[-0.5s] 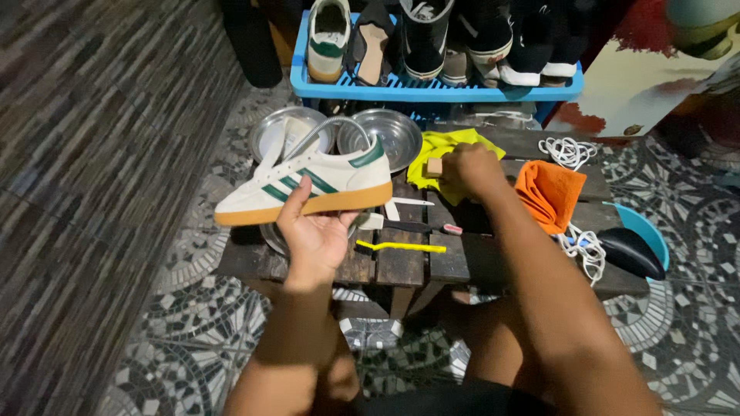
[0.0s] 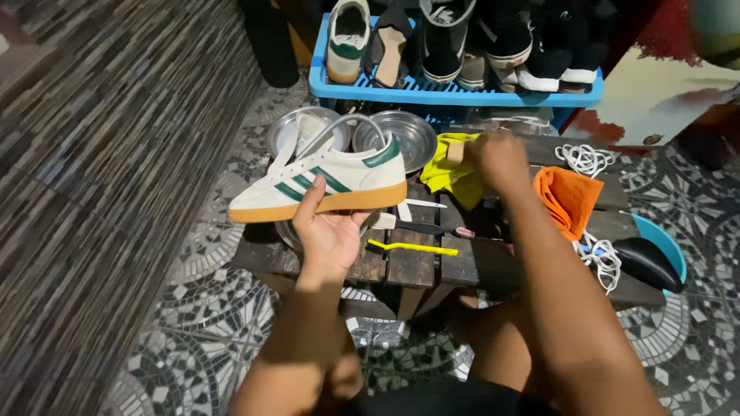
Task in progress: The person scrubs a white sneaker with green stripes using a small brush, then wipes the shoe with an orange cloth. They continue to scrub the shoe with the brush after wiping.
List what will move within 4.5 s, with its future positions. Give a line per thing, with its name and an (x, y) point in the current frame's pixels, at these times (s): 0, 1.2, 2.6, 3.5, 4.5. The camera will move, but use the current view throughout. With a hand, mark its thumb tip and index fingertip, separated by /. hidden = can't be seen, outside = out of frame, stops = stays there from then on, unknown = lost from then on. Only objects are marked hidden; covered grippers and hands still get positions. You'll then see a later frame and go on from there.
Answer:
white sneaker with green stripes: (320, 181) (303, 207) (298, 212) (294, 216) (293, 206)
small wooden scrub brush: (464, 153) (456, 154) (408, 169) stops
left hand: (316, 172)/(328, 179) (347, 212)/(304, 184) (353, 197)/(318, 166) (348, 199)/(302, 169) (349, 192)/(306, 161)
right hand: (474, 149)/(479, 154) (510, 154)/(470, 128) (404, 186)/(407, 155) (412, 174)/(415, 142) (410, 179)/(413, 146)

